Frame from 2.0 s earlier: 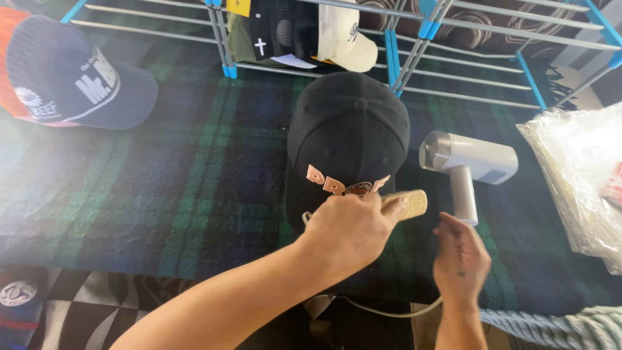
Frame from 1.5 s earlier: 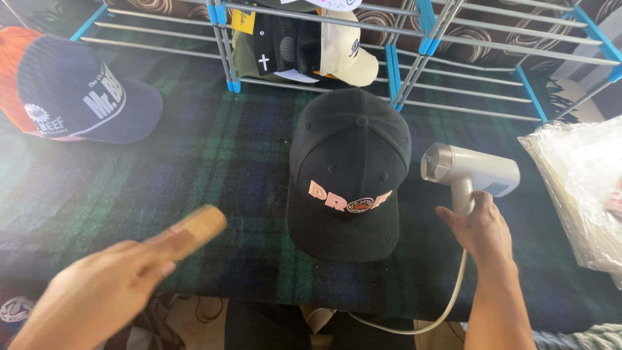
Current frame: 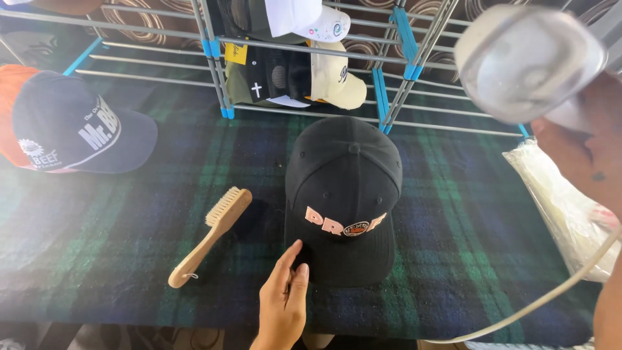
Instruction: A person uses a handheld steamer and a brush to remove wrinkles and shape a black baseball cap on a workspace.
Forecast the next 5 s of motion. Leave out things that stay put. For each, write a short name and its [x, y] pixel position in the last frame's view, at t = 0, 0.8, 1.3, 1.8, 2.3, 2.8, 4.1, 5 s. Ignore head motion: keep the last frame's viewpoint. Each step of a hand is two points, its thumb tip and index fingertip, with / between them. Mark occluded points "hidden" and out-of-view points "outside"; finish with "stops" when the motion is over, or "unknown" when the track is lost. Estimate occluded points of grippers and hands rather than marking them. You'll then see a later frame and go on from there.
white handheld steamer: [530, 70] [352, 53] [391, 103] [472, 54] [405, 68] [414, 143] [459, 215] [419, 151]
left hand: [305, 268]/[302, 243] [302, 270]/[301, 249] [301, 271]/[301, 249] [303, 270]/[300, 251] [300, 271]/[299, 252] stops
right hand: [540, 117]/[546, 88] [392, 51]/[387, 45] [415, 107]/[420, 128] [507, 86]/[493, 71] [444, 80]/[428, 65] [431, 158]/[434, 182] [461, 248]/[458, 235] [433, 174]/[426, 185]

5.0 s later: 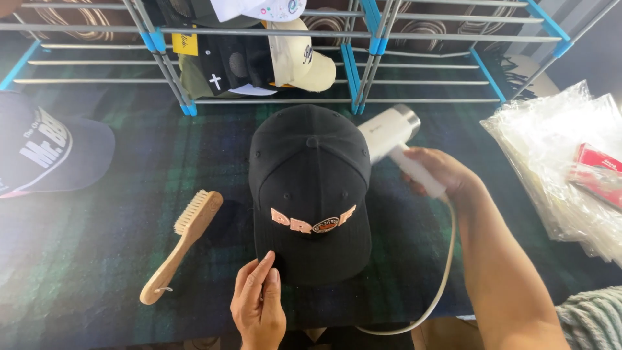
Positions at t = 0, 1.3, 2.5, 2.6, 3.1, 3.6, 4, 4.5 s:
white handheld steamer: [390, 134] [371, 258] [315, 48] [314, 41] [236, 95] [195, 54] [258, 47] [187, 168]
left hand: [274, 274]/[273, 257] [382, 271]/[370, 222] [272, 76]/[271, 54] [268, 63]/[265, 56] [221, 119]/[216, 123] [165, 89]/[148, 105] [216, 77]/[217, 66] [188, 205]/[183, 215]
right hand: [409, 155]/[402, 167] [383, 304]/[404, 287] [357, 233]/[360, 210] [357, 233]/[359, 210] [361, 231]/[361, 212] [362, 228]/[360, 210] stops

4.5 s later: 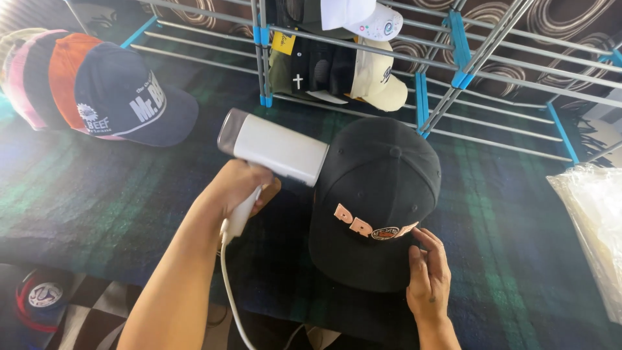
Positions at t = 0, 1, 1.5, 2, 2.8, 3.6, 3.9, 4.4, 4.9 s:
white handheld steamer: [272, 151] [288, 110] [266, 157] [270, 121] [279, 126] [319, 171] [291, 263] [496, 214] [550, 273]
left hand: [264, 184]/[258, 192] [279, 159]/[265, 175] [266, 190]/[255, 172] [264, 166]/[259, 143] [265, 151]/[257, 153] [287, 209]/[279, 164] [269, 259]/[260, 246] [405, 192]/[397, 196] [476, 224]/[473, 222]
right hand: [416, 251]/[414, 233] [413, 252]/[413, 233] [413, 252]/[411, 233] [413, 251]/[411, 232] [414, 251]/[411, 231] [414, 252]/[411, 232] [420, 255]/[415, 235] [420, 261]/[422, 245] [441, 277]/[440, 286]

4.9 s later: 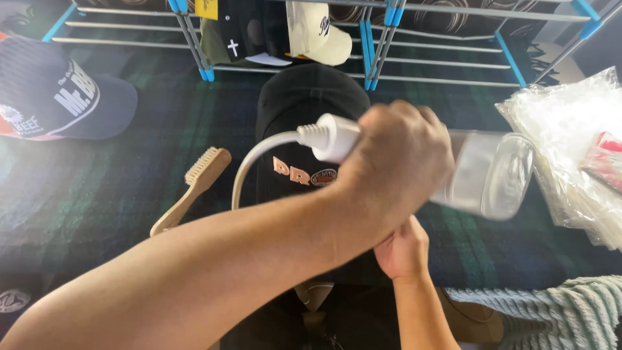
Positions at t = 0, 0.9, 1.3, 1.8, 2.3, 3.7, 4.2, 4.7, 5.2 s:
white handheld steamer: [457, 173] [273, 188] [302, 188] [373, 233] [273, 209] [344, 184] [425, 191] [295, 231] [391, 203]
left hand: [391, 143]/[387, 141] [210, 208]/[212, 209] [245, 207]/[238, 202] [310, 209]/[315, 215] [229, 186]/[226, 196] [266, 148]/[270, 165] [381, 166]/[382, 162] [255, 210]/[251, 217] [359, 187]/[358, 198]
right hand: [390, 209]/[390, 217] [391, 187]/[362, 179] [396, 189]/[363, 181] [405, 190]/[362, 182] [402, 188]/[358, 182] [407, 188]/[359, 179] [405, 185]/[359, 178] [407, 191]/[362, 183] [397, 191]/[360, 180]

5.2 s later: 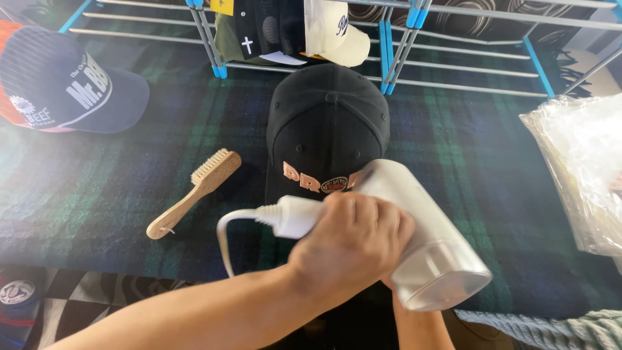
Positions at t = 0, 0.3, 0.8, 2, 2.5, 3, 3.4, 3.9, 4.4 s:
white handheld steamer: [416, 231] [460, 184] [467, 187] [482, 106] [608, 178] [486, 158] [475, 161] [455, 156] [455, 156]
black baseball cap with pink lettering: [328, 146] [328, 146] [328, 146] [328, 146] [328, 146] [328, 146] [328, 146] [328, 146] [323, 113]
left hand: [380, 208]/[377, 219] [406, 152]/[413, 158] [387, 145]/[392, 151] [441, 106]/[447, 91] [567, 208]/[545, 190] [494, 176]/[476, 174] [483, 191]/[463, 172] [263, 188]/[243, 169] [277, 161]/[268, 135]
right hand: [415, 207]/[376, 193] [421, 208]/[384, 204] [421, 214]/[391, 195] [422, 205]/[380, 198] [485, 250]/[471, 240] [488, 295]/[472, 278] [485, 264]/[470, 249] [384, 202]/[396, 177] [414, 168]/[408, 142]

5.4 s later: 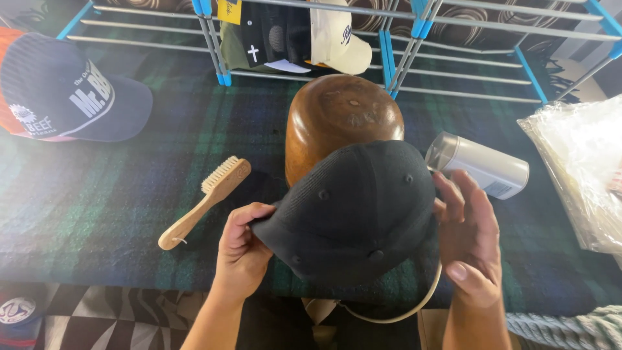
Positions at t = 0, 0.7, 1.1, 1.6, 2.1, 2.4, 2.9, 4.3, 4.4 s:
black baseball cap with pink lettering: [352, 214] [348, 244] [347, 274] [345, 292] [363, 225] [405, 139] [419, 105] [386, 113] [399, 103]
left hand: [277, 238]/[268, 213] [298, 308]/[292, 220] [299, 332]/[298, 284] [295, 312]/[294, 299] [278, 153]/[290, 155] [271, 113]/[272, 86] [284, 111]/[294, 87] [296, 92]/[330, 85] [310, 114]/[327, 105]
right hand: [453, 265]/[477, 191] [414, 289]/[423, 217] [414, 311]/[395, 277] [408, 346]/[363, 298] [450, 168]/[447, 157] [443, 139]/[427, 141] [444, 135]/[418, 125] [463, 169]/[454, 133] [473, 158]/[463, 125]

